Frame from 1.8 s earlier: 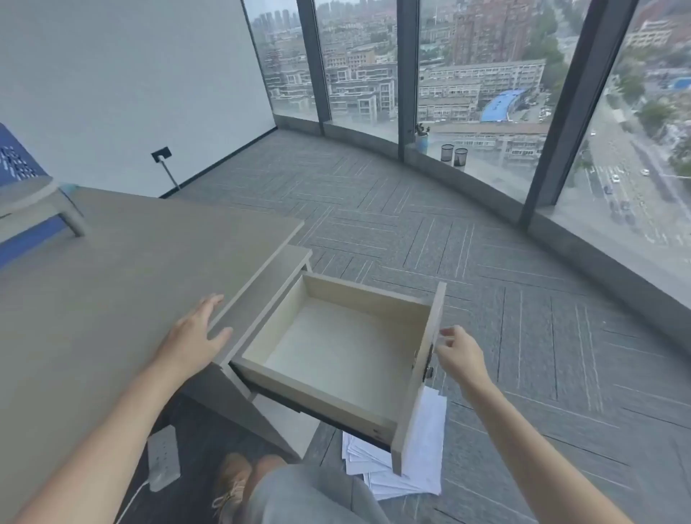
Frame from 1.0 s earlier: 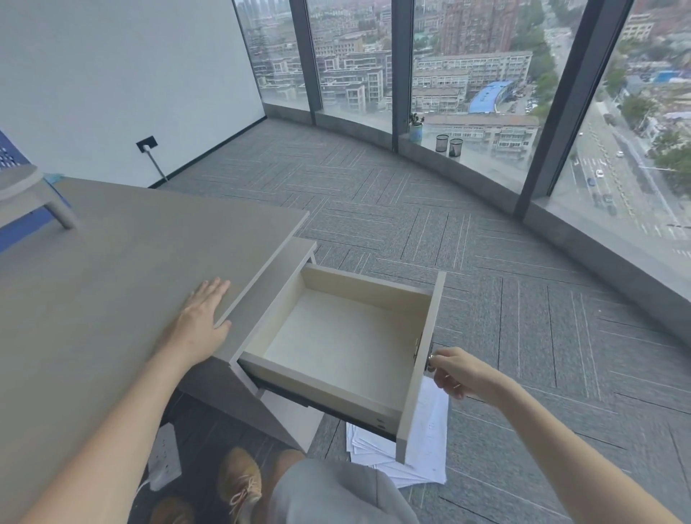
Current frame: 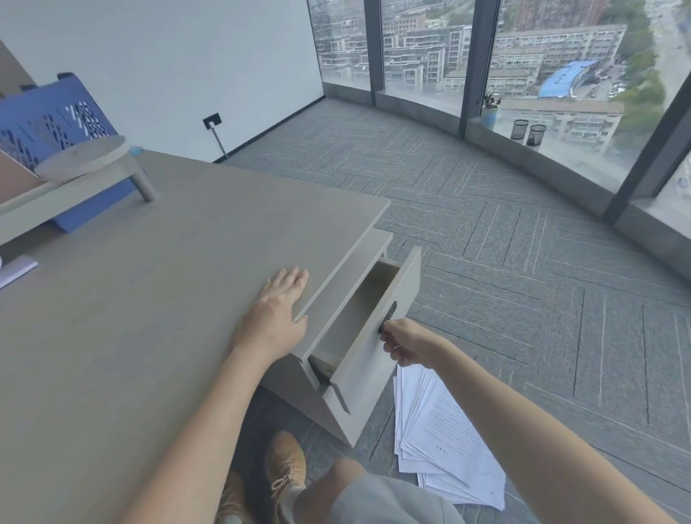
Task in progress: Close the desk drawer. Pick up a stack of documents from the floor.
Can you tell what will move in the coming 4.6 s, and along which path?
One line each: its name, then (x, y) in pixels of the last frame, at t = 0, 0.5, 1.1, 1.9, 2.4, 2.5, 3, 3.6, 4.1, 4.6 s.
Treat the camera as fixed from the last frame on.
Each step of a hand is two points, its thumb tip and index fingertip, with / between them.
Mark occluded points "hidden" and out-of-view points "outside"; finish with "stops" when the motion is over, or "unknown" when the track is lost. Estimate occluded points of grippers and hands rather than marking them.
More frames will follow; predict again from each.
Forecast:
grey desk drawer: (365, 324) (354, 315) (351, 309) stops
left hand: (301, 308)/(300, 263) (302, 307)/(301, 261) (301, 308)/(303, 261) (304, 310)/(303, 264) (328, 304)/(327, 288) (343, 314)/(344, 297) (427, 327)/(429, 313) (447, 337)/(451, 330) (425, 373)/(426, 370) (416, 406)/(415, 402)
right hand: (389, 333)/(389, 339) (360, 323)/(362, 326) (358, 318)/(355, 324) (372, 323)/(364, 319) (381, 318)/(382, 309) (398, 318)/(394, 307) (507, 329)/(497, 330) (535, 343)/(527, 343) (503, 370)/(499, 370) (489, 411)/(494, 411)

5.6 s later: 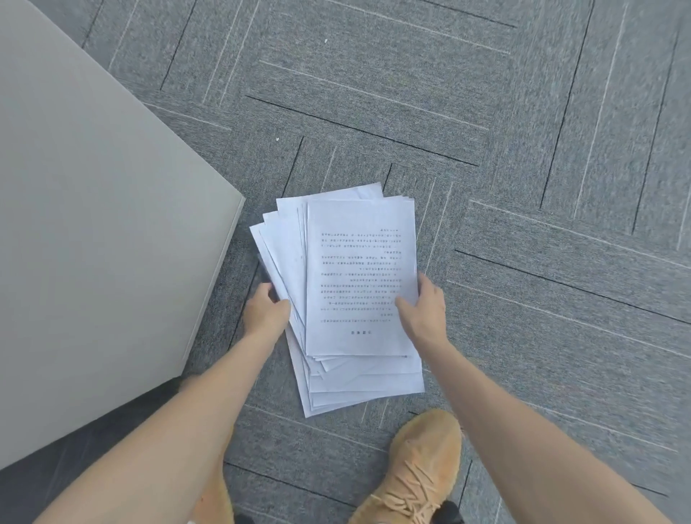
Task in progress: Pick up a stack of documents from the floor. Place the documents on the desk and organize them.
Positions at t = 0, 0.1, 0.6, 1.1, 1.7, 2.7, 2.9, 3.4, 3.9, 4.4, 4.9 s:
stack of white printed documents: (348, 297) (348, 297) (340, 301) (339, 305) (340, 274) hidden hidden hidden hidden hidden hidden
left hand: (282, 303)/(280, 290) (285, 306)/(277, 290) (297, 309)/(279, 297) (318, 305)/(299, 310) (305, 288)/(295, 276) unknown
right hand: (398, 297)/(418, 278) (400, 301)/(413, 290) (396, 309)/(399, 299) (388, 312)/(395, 305) (393, 288)/(387, 273) unknown

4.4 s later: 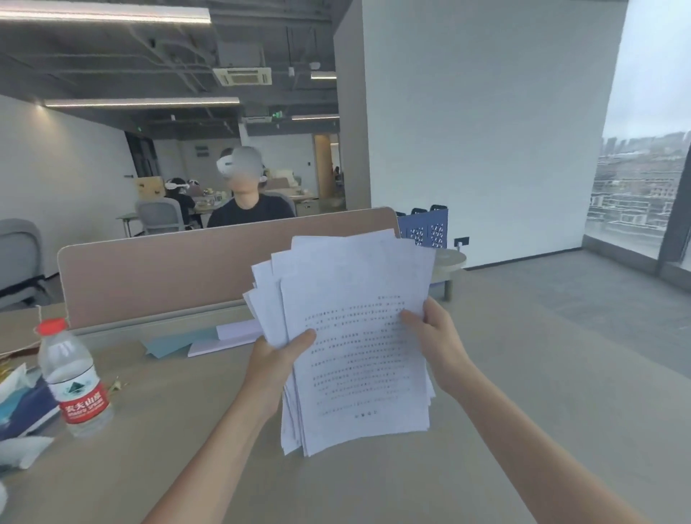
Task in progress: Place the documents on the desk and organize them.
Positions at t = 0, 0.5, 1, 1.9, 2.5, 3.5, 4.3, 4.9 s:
left hand: (315, 333)/(313, 322) (330, 320)/(325, 313) (326, 342)/(322, 324) (328, 346)/(327, 340) (328, 341)/(330, 339) (335, 351)/(335, 342) (338, 352)/(336, 345) (342, 364)/(342, 364)
right hand: (407, 316)/(395, 306) (398, 292)/(400, 271) (389, 291)/(405, 246) (389, 320)/(389, 305) (392, 307)/(397, 298) (400, 280)/(387, 246) (394, 317)/(392, 312) (403, 361)/(399, 357)

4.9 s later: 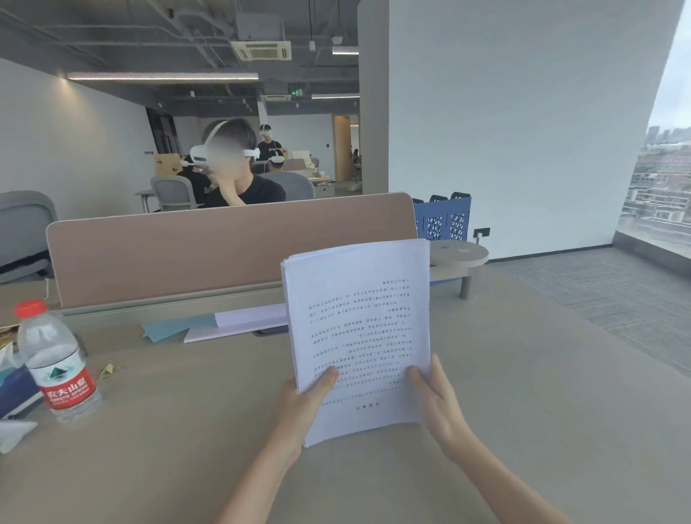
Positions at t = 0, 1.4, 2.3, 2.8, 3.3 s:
stack of white printed documents: (358, 339) (484, 356) (515, 344) (508, 338) (507, 337)
left hand: (339, 370)/(340, 369) (434, 367)/(445, 369) (483, 343)/(478, 339) stops
right hand: (410, 370)/(405, 365) (546, 372)/(527, 356) (567, 339)/(558, 328) (562, 332)/(548, 325) (563, 333)/(548, 327)

